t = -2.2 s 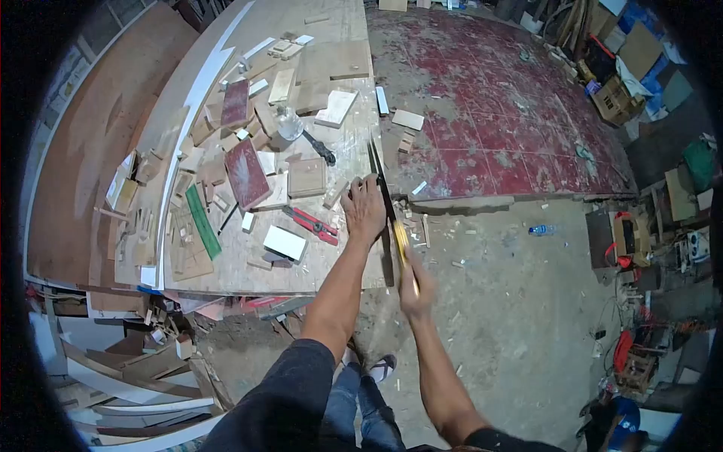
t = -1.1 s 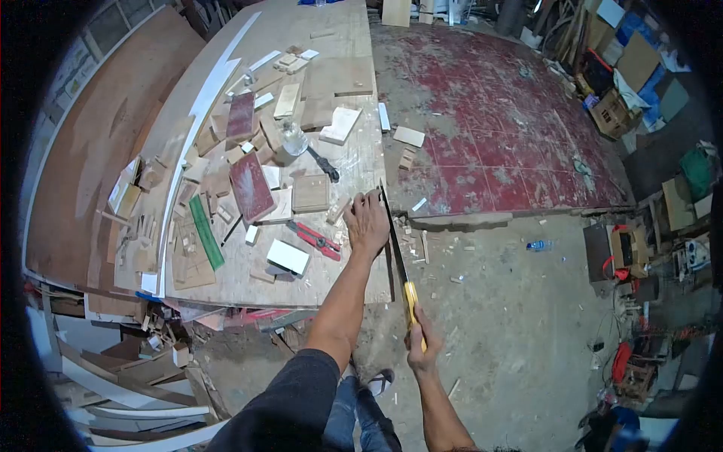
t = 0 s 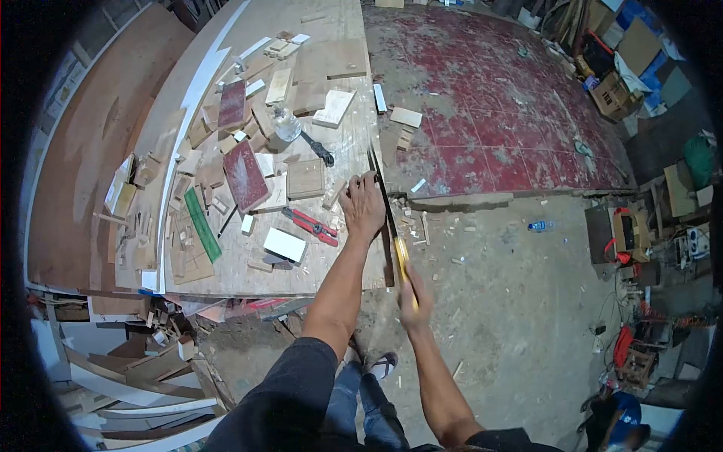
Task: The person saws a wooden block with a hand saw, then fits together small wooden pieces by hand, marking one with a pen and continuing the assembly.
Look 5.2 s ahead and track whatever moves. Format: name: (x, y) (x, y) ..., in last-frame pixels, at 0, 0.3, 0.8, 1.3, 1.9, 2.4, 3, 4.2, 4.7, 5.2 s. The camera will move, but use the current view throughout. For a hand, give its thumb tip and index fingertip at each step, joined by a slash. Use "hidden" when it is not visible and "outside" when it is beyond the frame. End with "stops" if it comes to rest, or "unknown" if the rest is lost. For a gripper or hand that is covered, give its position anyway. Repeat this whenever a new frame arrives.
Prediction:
hand saw with yellow handle: (394, 232) (393, 224) (392, 211) (398, 235) (449, 236) (489, 297) (460, 202) (344, 105) stops
wooden block assembly with projecting arm: (367, 181) (367, 180) (366, 181) (366, 181) (368, 180) (373, 187) (365, 193) (286, 261) (181, 295) (132, 244)
left hand: (376, 188)/(371, 172) (376, 187)/(372, 172) (374, 188)/(370, 172) (375, 187)/(372, 173) (375, 187)/(372, 174) (382, 191)/(373, 174) (370, 191)/(365, 180) (287, 247)/(284, 246) (181, 285)/(180, 283) (133, 251)/(130, 246)
right hand: (408, 281)/(409, 261) (406, 272)/(406, 252) (407, 270)/(407, 250) (407, 269)/(407, 250) (468, 297)/(470, 275) (507, 346)/(511, 323) (471, 248)/(479, 219) (300, 212)/(276, 185) (182, 301)/(161, 274) (140, 242)/(138, 235)

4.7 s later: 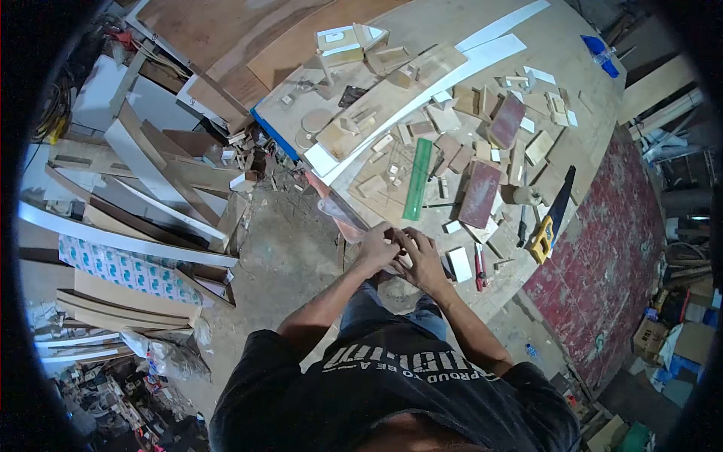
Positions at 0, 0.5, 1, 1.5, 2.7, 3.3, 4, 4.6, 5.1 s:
wooden block assembly with projecting arm: (399, 255) (357, 140) (353, 124) (356, 126) (431, 189) (534, 309) (551, 339) (543, 333) (537, 336)
small flat wooden piece: hidden hidden hidden (364, 132) (428, 173) (538, 300) hidden hidden hidden
left hand: (398, 243)/(396, 239) (354, 148)/(351, 137) (358, 134)/(342, 112) (357, 136)/(345, 115) (431, 225)/(421, 158) (523, 328)/(536, 287) (538, 351)/(555, 321) (523, 343)/(544, 324) (513, 351)/(529, 325)
right hand: (397, 262)/(400, 230) (371, 152)/(373, 142) (359, 127)/(363, 122) (360, 129)/(364, 124) (435, 204)/(434, 189) (533, 327)/(527, 314) (552, 355)/(539, 349) (537, 348)/(527, 338) (541, 350)/(528, 336)

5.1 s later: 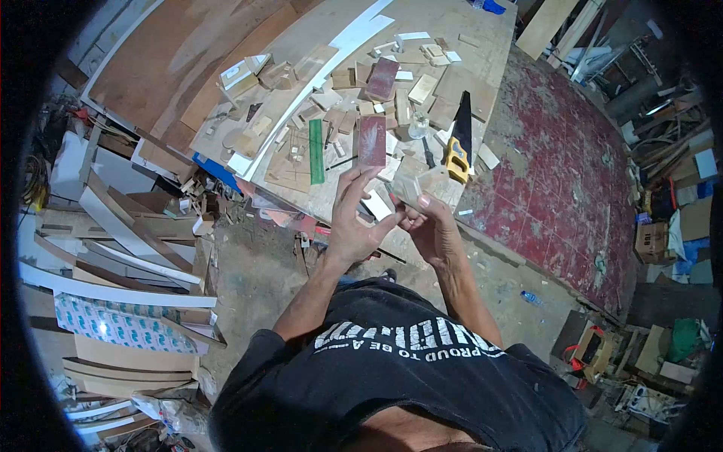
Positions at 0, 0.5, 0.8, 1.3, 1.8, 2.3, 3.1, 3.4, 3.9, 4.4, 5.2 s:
wooden block assembly with projecting arm: (411, 189) (431, 234) (396, 216) (323, 182) (314, 168) (347, 157) (353, 152) (351, 153) (351, 155) (346, 170) (281, 178)
small flat wooden piece: hidden hidden hidden hidden hidden (335, 152) hidden hidden hidden (334, 178) (296, 179)
left hand: (395, 216)/(378, 170) (404, 250)/(406, 218) (371, 236)/(385, 210) (297, 177)/(304, 166) (303, 180)/(306, 147) (337, 183)/(337, 141) (338, 167)/(350, 151) (335, 168)/(349, 154) (337, 171)/(346, 155) (337, 186)/(338, 168) (292, 197)/(279, 160)
right hand: (422, 199)/(407, 197) (416, 253)/(426, 237) (384, 241)/(400, 216) (316, 205)/(331, 172) (315, 188)/(323, 151) (349, 183)/(352, 148) (368, 175)/(362, 156) (366, 176)/(360, 159) (368, 180)/(363, 162) (352, 192)/(359, 176) (300, 194)/(300, 163)

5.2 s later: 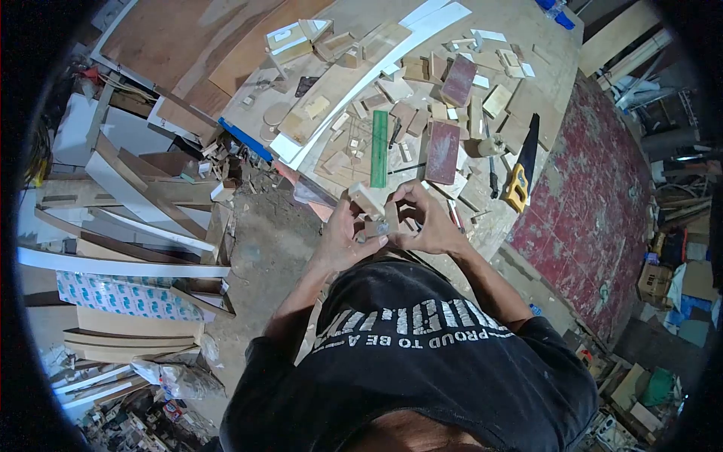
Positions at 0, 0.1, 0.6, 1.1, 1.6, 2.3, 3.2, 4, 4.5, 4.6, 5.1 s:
wooden block assembly with projecting arm: (371, 211) (362, 213) (301, 185) (278, 153) (388, 132) (435, 138) (448, 150) (442, 152) (325, 168) (310, 162) (305, 135)
black pen: (407, 168) (407, 168) (407, 168) (407, 168) (433, 167) (465, 184) (481, 174) (494, 176) (402, 169) (401, 161) (395, 153)
small flat wooden piece: (391, 217) (381, 217) (315, 187) (288, 151) (399, 136) (448, 142) (460, 156) (459, 157) (379, 140) (367, 138) (319, 133)
left hand: (384, 239)/(368, 186) (374, 241)/(357, 188) (302, 192)/(301, 176) (273, 154)/(281, 147) (391, 138)/(389, 130) (441, 141)/(438, 130) (450, 153)/(452, 147) (452, 163)/(445, 147) (343, 174)/(317, 156) (327, 170)/(304, 153) (319, 142)/(300, 128)
right hand: (394, 236)/(398, 198) (385, 237)/(388, 200) (399, 130)/(406, 125) (398, 120)/(399, 112) (429, 160)/(432, 150) (467, 183)/(469, 173) (485, 176)/(490, 166) (490, 175)/(489, 160) (410, 168)/(406, 157) (404, 159)/(401, 147) (324, 137)/(321, 129)

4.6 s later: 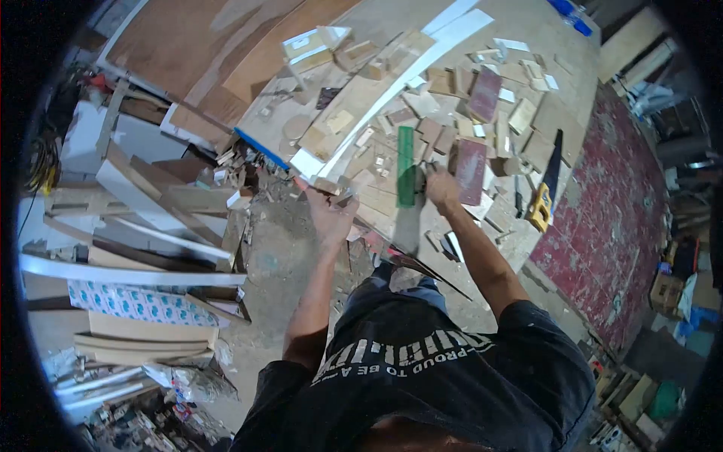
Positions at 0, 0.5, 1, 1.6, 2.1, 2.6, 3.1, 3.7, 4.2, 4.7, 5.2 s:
hand saw with yellow handle: (547, 183) (547, 183) (547, 183) (547, 183) (547, 183) (547, 183) (547, 183) (547, 183) (547, 183) (547, 184) (569, 189)
wooden block assembly with projecting arm: (338, 188) (330, 155) (314, 151) (292, 148) (272, 161) (291, 159) (450, 229) (510, 275) (518, 269) (519, 263) (517, 269)
small flat wooden piece: (399, 166) (345, 153) (340, 151) (358, 95) (363, 99) hidden hidden hidden hidden hidden hidden
left hand: (356, 196)/(330, 178) (345, 163)/(325, 147) (319, 148)/(317, 147) (282, 147)/(290, 145) (269, 163)/(275, 161) (287, 162)/(295, 156) (449, 227)/(449, 224) (488, 287)/(485, 279) (515, 277)/(521, 267) stops
right hand: (431, 179)/(428, 167) (351, 159)/(347, 149) (348, 144)/(346, 140) (359, 99)/(363, 95) (359, 97)/(362, 96) (378, 114)/(376, 102) (451, 255)/(468, 219) (510, 289)/(523, 272) (511, 284)/(527, 262) (537, 227)/(545, 215) (562, 232)/(575, 220)

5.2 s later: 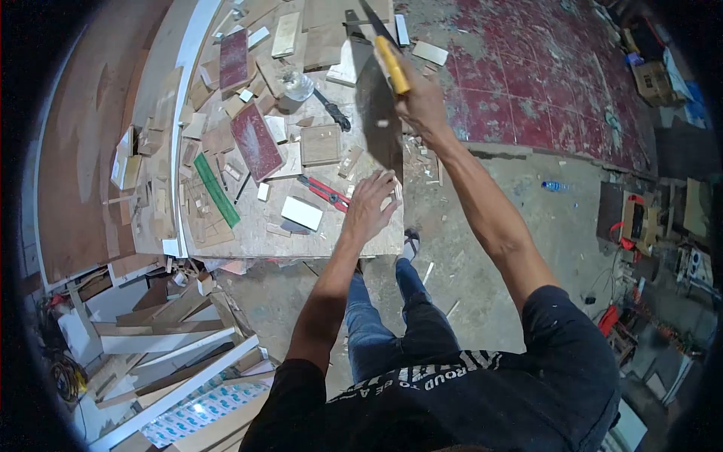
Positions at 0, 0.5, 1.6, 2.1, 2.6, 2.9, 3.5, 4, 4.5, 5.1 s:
hand saw with yellow handle: (384, 43) (451, 205) (438, 200) (434, 203) (409, 241) (406, 245) (404, 251) (406, 237) (407, 252) (407, 254)
left hand: (395, 202)/(394, 184) (383, 187)/(383, 173) (392, 186)/(393, 173) (394, 187)/(393, 171) (393, 184)/(389, 167) (392, 184)/(386, 166) (393, 187)/(388, 168) stops
right hand: (400, 97)/(400, 68) (466, 258)/(463, 239) (432, 260)/(442, 240) (434, 265)/(440, 244) (409, 295)/(419, 274) (404, 298)/(414, 277) (402, 300)/(413, 280) (407, 296)/(418, 273) (404, 297)/(414, 277) (405, 300)/(412, 281)

